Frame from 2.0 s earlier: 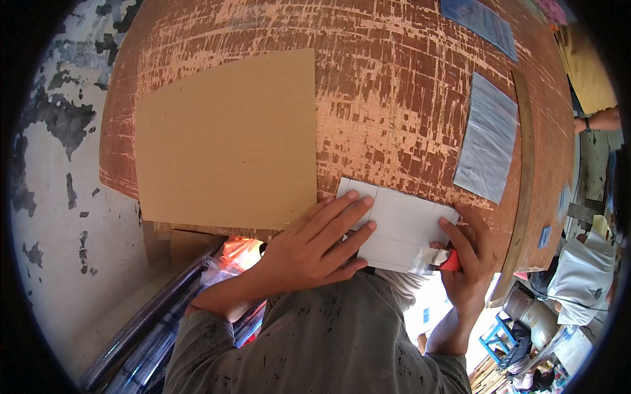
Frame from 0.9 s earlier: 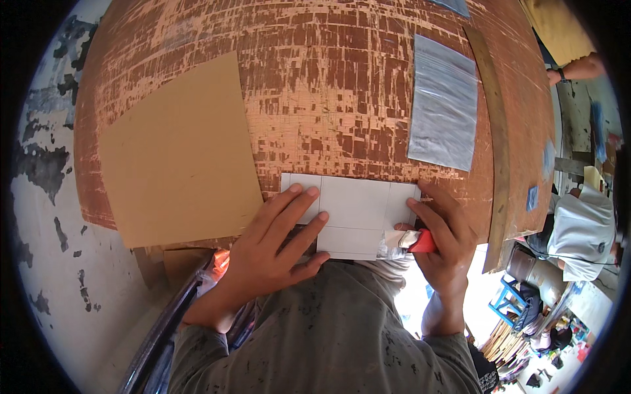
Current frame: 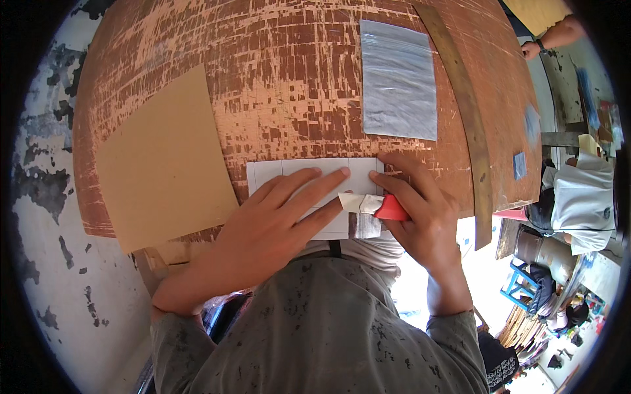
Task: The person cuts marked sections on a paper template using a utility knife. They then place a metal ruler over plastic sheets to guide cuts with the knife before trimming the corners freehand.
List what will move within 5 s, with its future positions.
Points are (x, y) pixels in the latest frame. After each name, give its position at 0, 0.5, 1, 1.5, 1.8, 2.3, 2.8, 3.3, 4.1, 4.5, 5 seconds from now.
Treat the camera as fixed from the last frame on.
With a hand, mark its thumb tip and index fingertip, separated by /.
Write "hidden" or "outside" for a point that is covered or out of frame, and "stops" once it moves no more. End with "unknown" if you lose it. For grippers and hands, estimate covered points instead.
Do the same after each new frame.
white paper template: (317, 195) (325, 196) (334, 196) stops
red utility knife: (391, 208) (438, 218) (402, 212) (399, 210) (398, 208) (407, 207) (419, 207) (434, 205) (358, 269) (355, 265) (357, 270)
left hand: (308, 229)/(321, 208) (304, 223)/(353, 191) (308, 215)/(368, 189) (309, 215)/(367, 189) (307, 213)/(366, 189) (305, 215)/(364, 191) (304, 217)/(364, 191) (306, 213)/(367, 189) stops
right hand: (384, 209)/(380, 177) (430, 227)/(435, 212) (416, 220)/(406, 202) (417, 217)/(403, 198) (416, 216)/(404, 197) (430, 216)/(414, 198) (431, 214)/(421, 196) (443, 211)/(436, 196) (353, 270)/(342, 265) (351, 264)/(341, 259) (351, 263)/(343, 261)

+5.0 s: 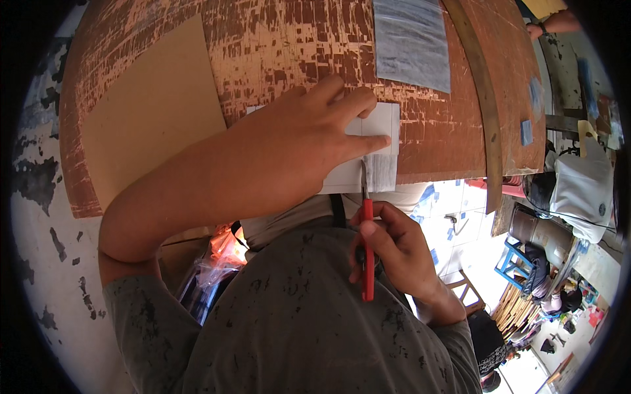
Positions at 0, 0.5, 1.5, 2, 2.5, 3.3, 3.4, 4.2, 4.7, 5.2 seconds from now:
white paper template: (341, 146) (341, 146) (359, 145) (347, 145) stops
red utility knife: (368, 231) (367, 247) (415, 190) (395, 211) (415, 229) (352, 231) (352, 231) (349, 233) (354, 246) (358, 260)
left hand: (314, 161)/(382, 141) (312, 159)/(380, 140) (335, 159)/(374, 121) (316, 141)/(361, 123) (290, 148)/(335, 138) (292, 151)/(336, 142) (292, 152)/(336, 143) (286, 161)/(341, 148) (293, 152)/(339, 146) (303, 147)/(343, 145)
right hand: (362, 223)/(352, 222) (359, 245)/(350, 239) (406, 178)/(396, 155) (386, 198)/(372, 172) (382, 228)/(385, 203) (342, 218)/(331, 238) (341, 218)/(332, 238) (334, 220)/(335, 242) (341, 234)/(342, 258) (349, 252)/(344, 266)

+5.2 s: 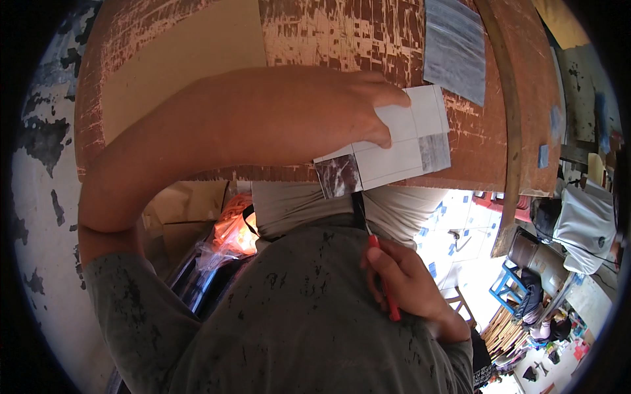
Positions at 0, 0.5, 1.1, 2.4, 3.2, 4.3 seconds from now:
white paper template: (389, 143) (384, 145) (372, 142) (358, 147) (357, 146) (377, 143)
red utility knife: (379, 258) (410, 189) (386, 162) (380, 162) (380, 161) (409, 153)
left hand: (347, 137)/(384, 142) (336, 133)/(372, 127) (342, 134)/(354, 126) (342, 132)/(357, 119) (344, 135)/(355, 120) (330, 148)/(373, 124)
right hand: (373, 248)/(363, 263) (409, 204)/(406, 168) (396, 172)/(387, 145) (386, 171)/(377, 144) (389, 170)/(378, 145) (422, 165)/(422, 152)

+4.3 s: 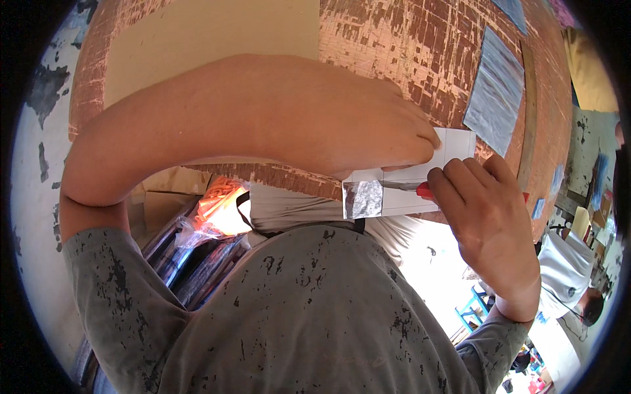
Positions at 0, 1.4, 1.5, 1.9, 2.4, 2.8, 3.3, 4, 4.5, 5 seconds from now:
white paper template: (407, 175) (401, 62) (396, 56) (375, 12) (310, 219) (332, 237) (274, 188) (395, 174) stops
red utility knife: (434, 191) (418, 263) (407, 253) (447, 181) (443, 251) (499, 271) (435, 227) (490, 200) (478, 177) (482, 175)
translucent plastic sheet: (363, 199) (381, 190) (368, 176) (346, 136) (349, 137) (377, 148) (410, 119) stops
translucent plastic sheet: (496, 92) (496, 92) (496, 92) (496, 92) (469, 163) (509, 191) (394, 183) (438, 207) (441, 204) (439, 202)
left hand: (361, 169)/(407, 153) (371, 77)/(404, 21) (375, 62)/(401, 11) outside (282, 215)/(274, 207) (307, 230)/(301, 222) (235, 193)/(239, 162) (387, 169)/(417, 134) (354, 223)/(368, 170) (353, 217)/(362, 173)
right hand: (442, 205)/(447, 195) (412, 236)/(411, 224) (399, 230)/(400, 215) (440, 179)/(462, 143) (441, 239)/(453, 208) (495, 234)/(505, 235) (407, 216)/(425, 194) (453, 187)/(464, 159) (452, 171)/(470, 150) (455, 170)/(470, 159)

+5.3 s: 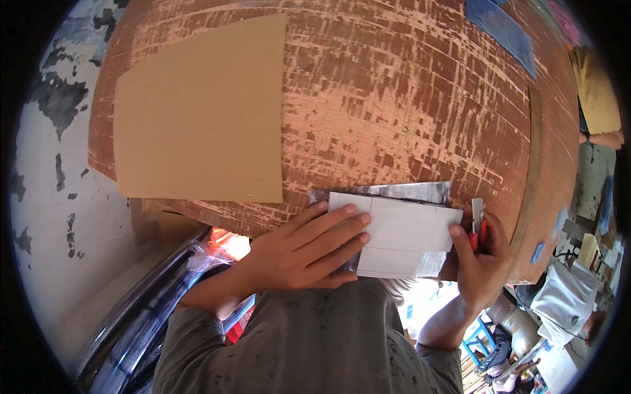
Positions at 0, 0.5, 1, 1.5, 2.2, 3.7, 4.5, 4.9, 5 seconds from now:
red utility knife: (478, 231) (474, 231) (470, 228) (468, 219) (469, 213) (469, 258) (470, 256) (472, 254) (475, 252)
left hand: (351, 272)/(363, 237) (344, 270)/(356, 235) (346, 271)/(359, 237) (333, 237)/(354, 228) (332, 238)/(352, 228) (387, 232)/(432, 234) (385, 234)/(425, 233) (380, 240)/(417, 230) (381, 240)/(418, 230)
right hand: (452, 228)/(469, 215) (446, 226)/(465, 214) (445, 224)/(463, 212) (446, 215)/(463, 197) (447, 215)/(463, 195) (466, 266)/(468, 247) (457, 265)/(457, 244) (460, 265)/(458, 243) (466, 265)/(461, 241)

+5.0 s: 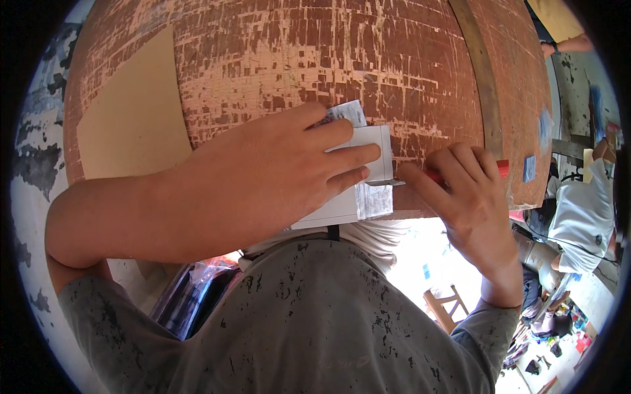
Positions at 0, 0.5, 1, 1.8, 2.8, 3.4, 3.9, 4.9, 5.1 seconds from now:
red utility knife: (435, 176) (447, 177) (454, 176) (414, 233) (365, 232) (366, 245) (368, 258) (309, 266) (311, 265)
left hand: (306, 186)/(351, 167) (306, 188)/(353, 167) (305, 187)/(353, 164) (303, 177)/(363, 166) (285, 178)/(360, 167) (281, 173)/(362, 163) (300, 163)/(364, 161) unknown
right hand: (431, 195)/(411, 167) (440, 192)/(423, 166) (448, 190)/(434, 167) (413, 243)/(415, 215) (360, 241)/(371, 234) (360, 254)/(372, 252) (361, 270)/(374, 265) (293, 262)/(300, 264) (296, 259)/(303, 263)

